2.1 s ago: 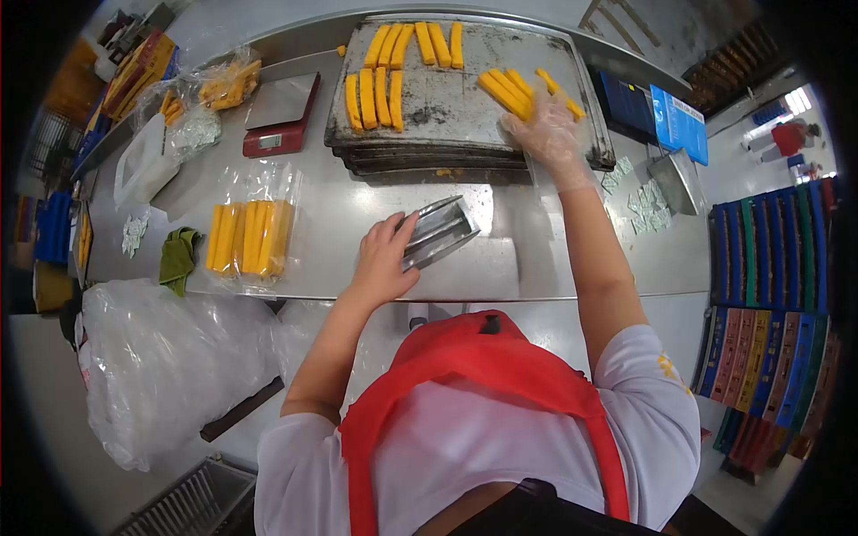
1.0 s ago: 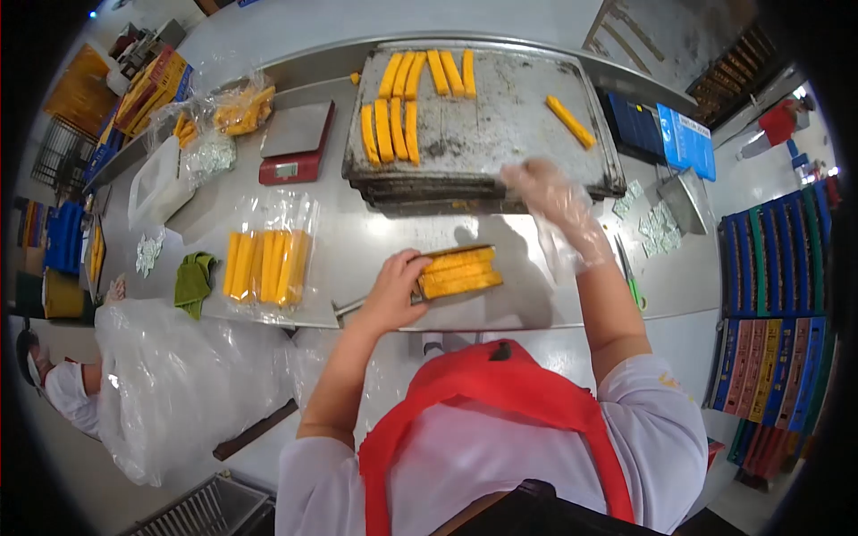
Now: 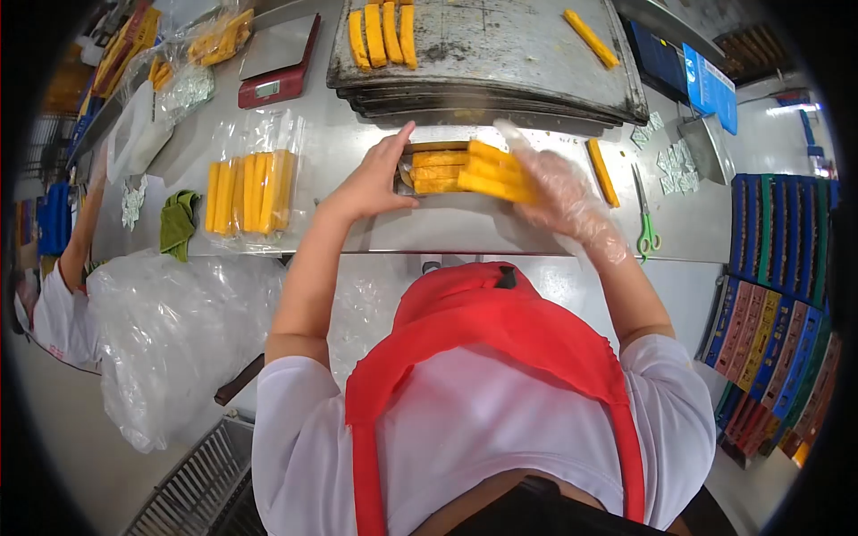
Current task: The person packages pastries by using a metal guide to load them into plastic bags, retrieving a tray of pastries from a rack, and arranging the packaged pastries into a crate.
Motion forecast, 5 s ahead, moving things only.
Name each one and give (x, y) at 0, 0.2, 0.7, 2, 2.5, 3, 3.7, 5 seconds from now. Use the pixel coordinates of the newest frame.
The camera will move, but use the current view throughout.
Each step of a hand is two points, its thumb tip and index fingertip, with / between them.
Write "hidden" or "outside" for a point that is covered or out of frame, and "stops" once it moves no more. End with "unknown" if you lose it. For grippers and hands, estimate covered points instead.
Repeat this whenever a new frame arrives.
metal scoop guide with handle: (436, 167) (443, 175) (461, 178) (469, 176) (505, 177) (510, 190) stops
bunch of yellow pastry sticks: (501, 173) (511, 195) (487, 179) (472, 178) hidden hidden hidden hidden
bunch of yellow pastry sticks: outside outside outside (537, 194) (524, 185) stops
left hand: (412, 205)/(413, 123) (411, 204)/(429, 125) (433, 207)/(432, 138) (435, 203)/(457, 131) (482, 212)/(496, 135) (350, 299)/(352, 295) (352, 315)/(345, 311) (337, 364)/(316, 344)
right hand: (528, 205)/(512, 149) (539, 223)/(525, 166) (443, 11)/outside (569, 226)/(556, 169) (560, 205)/(571, 164) (658, 177)/(664, 175) (632, 316)/(641, 312) (339, 388)/(324, 368)

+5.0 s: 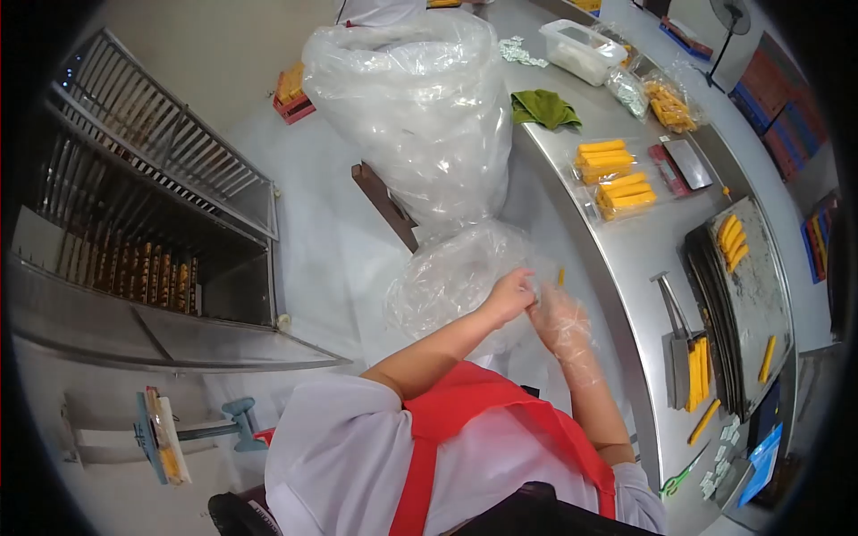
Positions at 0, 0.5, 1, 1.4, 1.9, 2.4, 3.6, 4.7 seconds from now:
small clear plastic bag: (539, 284) (602, 314) (615, 355) (615, 403) (634, 414) (628, 416) (583, 431) hidden
left hand: (531, 297)/(533, 271) (573, 306)/(569, 266) (520, 317)/(554, 318) (545, 370)/(586, 373) (565, 400)/(586, 400) (541, 403)/(571, 404) (494, 385)/(495, 384) (517, 368)/(519, 367)
right hand: (530, 306)/(546, 287) (630, 345)/(628, 336) (639, 412)/(647, 401) (651, 431)/(648, 422) (669, 432)/(664, 423) (662, 422)/(657, 409) (610, 443)/(609, 448) (579, 441)/(581, 444)

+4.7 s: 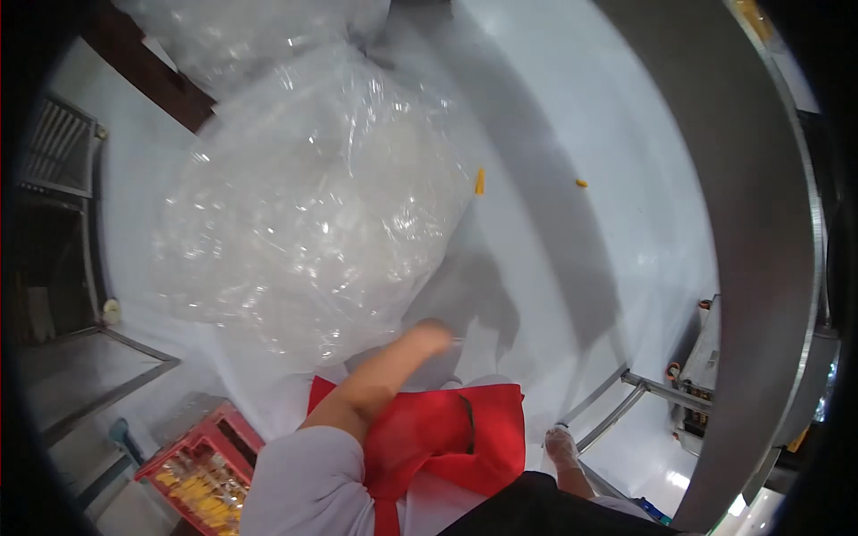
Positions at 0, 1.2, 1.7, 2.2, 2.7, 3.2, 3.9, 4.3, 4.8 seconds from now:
metal scoop guide with handle: (804, 371) (804, 371) (804, 371) (804, 371) (804, 371) (804, 371) (804, 371) (796, 387) (788, 420)
bunch of yellow pastry sticks: (811, 382) (811, 382) (811, 382) (811, 382) (811, 382) (811, 382) (811, 382) (809, 390) (799, 426)

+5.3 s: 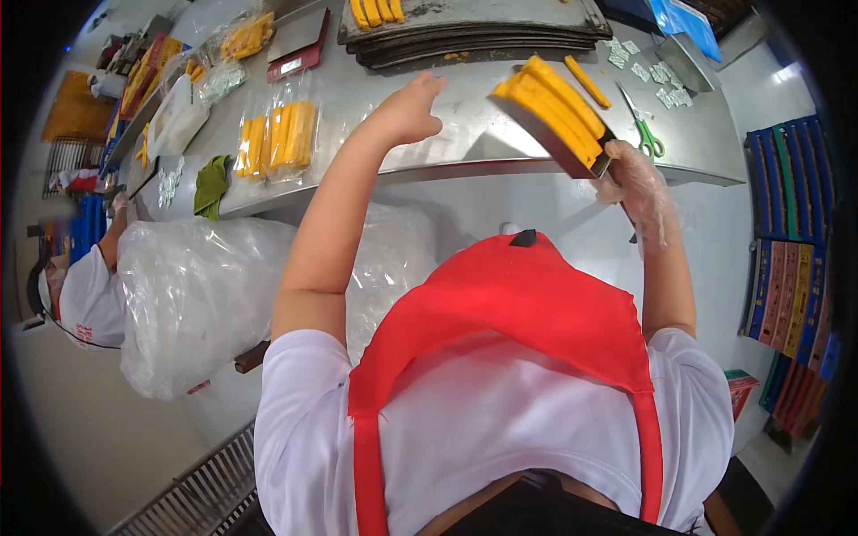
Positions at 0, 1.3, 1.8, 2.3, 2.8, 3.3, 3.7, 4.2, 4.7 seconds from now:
metal scoop guide with handle: (552, 123) (460, 111) (483, 99) (488, 93) (444, 90) (444, 90) (444, 90) (417, 102) (427, 108)
bunch of yellow pastry sticks: (552, 109) (439, 114) (419, 123) (246, 129) (247, 136) (241, 142) stops
small clear plastic bag: (402, 118) (445, 121) (430, 118) (248, 132) stops
bunch of yellow pastry sticks: (383, 11) (383, 11) (383, 11) (383, 11) (374, 0) outside outside stops
left hand: (426, 122)/(441, 80) (443, 141)/(430, 82) (443, 127)/(442, 69) (261, 131)/(220, 90) (252, 135)/(221, 102) (362, 141)/(353, 106) (458, 108)/(447, 97) (443, 114)/(392, 87) (417, 140)/(391, 88)
right hand: (607, 144)/(597, 155) (487, 95)/(510, 83) (511, 79)/(516, 54) (532, 77)/(537, 65) (370, 8)/outside outside (504, 3)/(511, 1) (509, 6)/(509, 5) outside

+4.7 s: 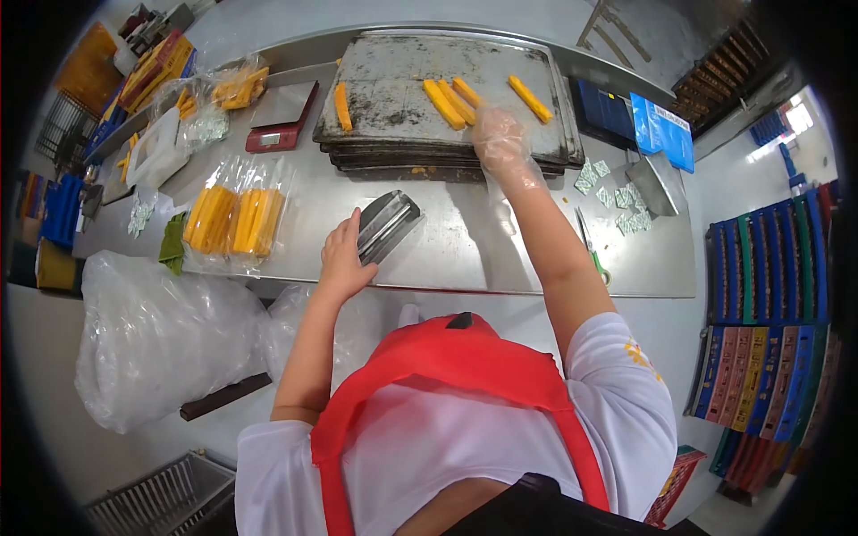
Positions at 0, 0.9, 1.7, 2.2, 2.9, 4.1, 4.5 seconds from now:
metal scoop guide with handle: (385, 225) (391, 227) (392, 226) (409, 221) (416, 226) (390, 218) (397, 219)
bunch of yellow pastry sticks: (453, 102) (448, 96) (451, 101) (445, 94) (454, 221) (401, 208) (413, 214)
single yellow pastry stick: (342, 107) (342, 107) (342, 107) (342, 107) (342, 107) (342, 107) (456, 87)
single yellow pastry stick: (530, 98) (530, 98) (530, 98) (530, 98) (530, 98) (524, 91) (464, 86)
left hand: (369, 265)/(352, 209) (370, 260)/(365, 209) (369, 259)/(364, 210) (387, 252)/(393, 197) (392, 252)/(401, 202) (378, 252)/(361, 200) (381, 255)/(362, 202)
right hand: (482, 123)/(484, 120) (456, 113)/(457, 104) (493, 120)/(493, 122) (454, 114)/(471, 109) (474, 207)/(470, 219) (528, 104)/(529, 97) (456, 107)/(461, 106)

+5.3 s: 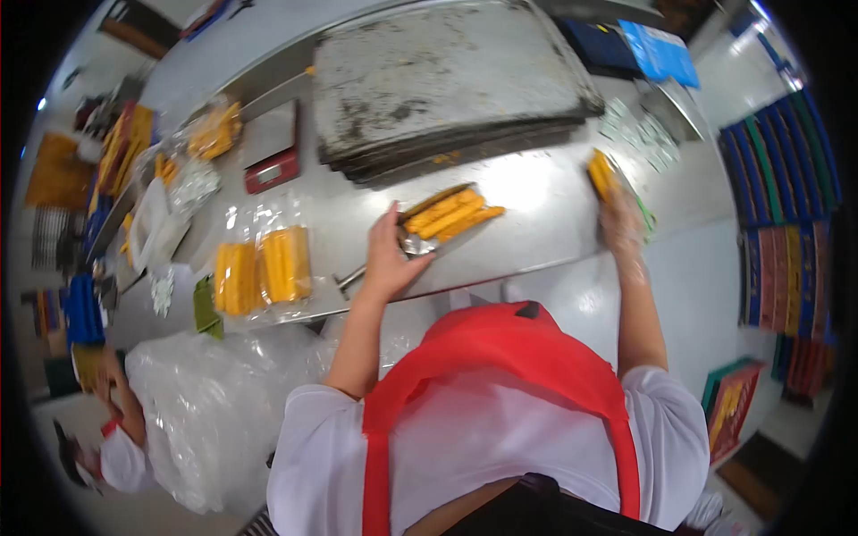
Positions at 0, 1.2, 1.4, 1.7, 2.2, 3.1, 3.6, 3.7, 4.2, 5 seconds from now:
metal scoop guide with handle: (437, 221) (506, 190) (506, 190) (506, 190) hidden hidden hidden hidden hidden hidden
bunch of yellow pastry sticks: (450, 214) (514, 185) (514, 185) (514, 185) hidden hidden hidden hidden hidden hidden
left hand: (429, 256)/(394, 202) (548, 487)/(543, 489) outside outside outside outside outside outside outside outside
right hand: (605, 205)/(610, 188) (477, 319)/(467, 305) (442, 493)/(432, 481) outside/(416, 530) outside outside outside outside outside (357, 521)/(357, 520)

